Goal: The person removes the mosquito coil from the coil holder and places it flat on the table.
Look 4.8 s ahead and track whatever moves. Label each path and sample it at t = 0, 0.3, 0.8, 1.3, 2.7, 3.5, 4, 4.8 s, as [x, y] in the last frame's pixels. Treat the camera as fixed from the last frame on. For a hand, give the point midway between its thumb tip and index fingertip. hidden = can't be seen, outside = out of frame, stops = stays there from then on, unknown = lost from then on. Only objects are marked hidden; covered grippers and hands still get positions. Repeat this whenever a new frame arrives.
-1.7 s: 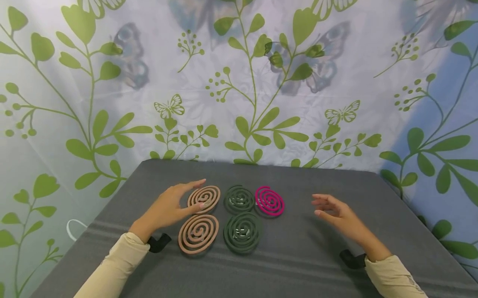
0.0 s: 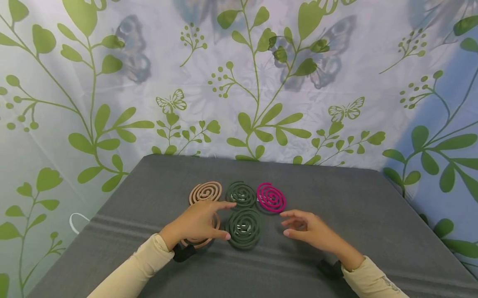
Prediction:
dark green mosquito coil: [243, 228] [243, 228] [243, 228] [243, 227] [243, 224] [249, 214] [258, 214] [275, 210]
left hand: [237, 221] [236, 223] [236, 227] [235, 227] [235, 220] [239, 210] [246, 210] [264, 208]
right hand: [285, 225] [280, 224] [270, 224] [261, 223] [262, 222] [269, 214] [276, 213] [294, 210]

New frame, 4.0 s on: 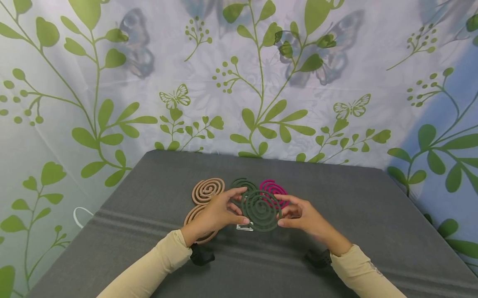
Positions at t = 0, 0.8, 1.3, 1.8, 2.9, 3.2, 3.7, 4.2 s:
dark green mosquito coil: [261, 210] [279, 206] [290, 205] [303, 202] [316, 196] stops
left hand: [250, 205] [268, 204] [280, 205] [292, 203] [308, 195] [309, 196] stops
right hand: [279, 210] [298, 206] [308, 203] [320, 201] [334, 196] [336, 197] [335, 199] [336, 202]

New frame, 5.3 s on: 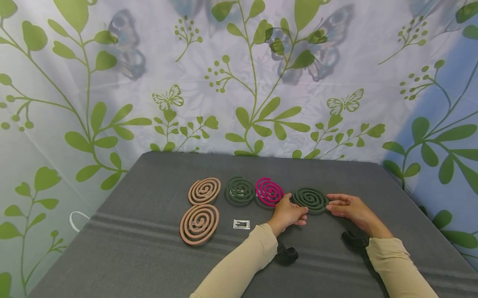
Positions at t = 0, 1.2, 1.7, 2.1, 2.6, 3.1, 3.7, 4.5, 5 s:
left hand: [304, 202] [305, 203] [312, 205] [314, 205] [307, 196] [293, 198] [262, 196] [221, 199] [205, 202]
right hand: [332, 203] [334, 200] [331, 196] [328, 191] [322, 189] [310, 193] [295, 202] [278, 209] [268, 214]

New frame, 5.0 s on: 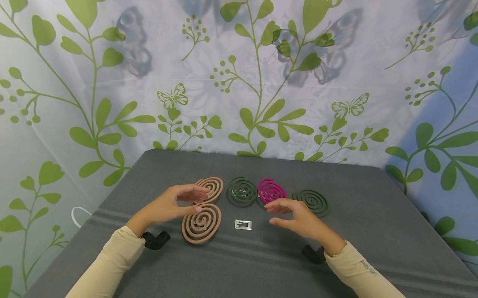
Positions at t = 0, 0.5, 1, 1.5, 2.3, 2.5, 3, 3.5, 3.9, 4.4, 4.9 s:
tan mosquito coil: [202, 223] [202, 223] [202, 223] [202, 223] [202, 223] [201, 223] [200, 222] [201, 214] [203, 207] [212, 205] [223, 205]
left hand: [209, 202] [197, 203] [189, 206] [187, 212] [189, 216] [190, 217] [190, 216] [189, 208] [191, 200] [199, 196] [209, 196]
right hand: [271, 216] [258, 219] [247, 219] [238, 215] [223, 217] [220, 218] [220, 218] [221, 211] [224, 204] [232, 202] [243, 201]

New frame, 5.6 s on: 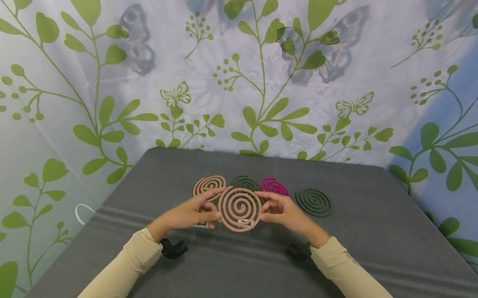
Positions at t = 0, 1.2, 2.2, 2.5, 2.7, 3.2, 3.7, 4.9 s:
tan mosquito coil: [240, 209] [269, 209] [297, 205] [307, 203] [313, 203] [326, 202] [336, 203] [351, 204]
left hand: [227, 201] [257, 205] [286, 203] [296, 202] [302, 202] [314, 200] [325, 201] [339, 201]
right hand: [260, 206] [288, 208] [315, 202] [324, 200] [330, 199] [342, 199] [351, 200] [368, 204]

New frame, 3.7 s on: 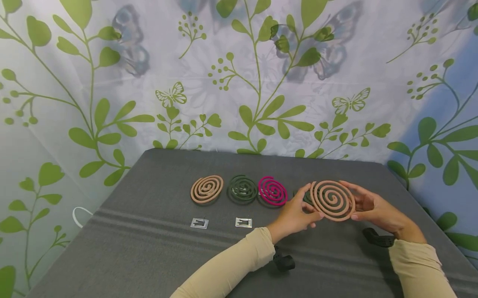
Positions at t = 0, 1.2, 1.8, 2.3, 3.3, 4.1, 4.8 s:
tan mosquito coil: [332, 200] [348, 201] [350, 201] stops
left hand: [322, 199] [336, 198] [339, 199] [340, 200] [345, 208] [347, 202] [328, 194]
right hand: [348, 198] [365, 201] [370, 204] [371, 205] [369, 208] [373, 203] [356, 190]

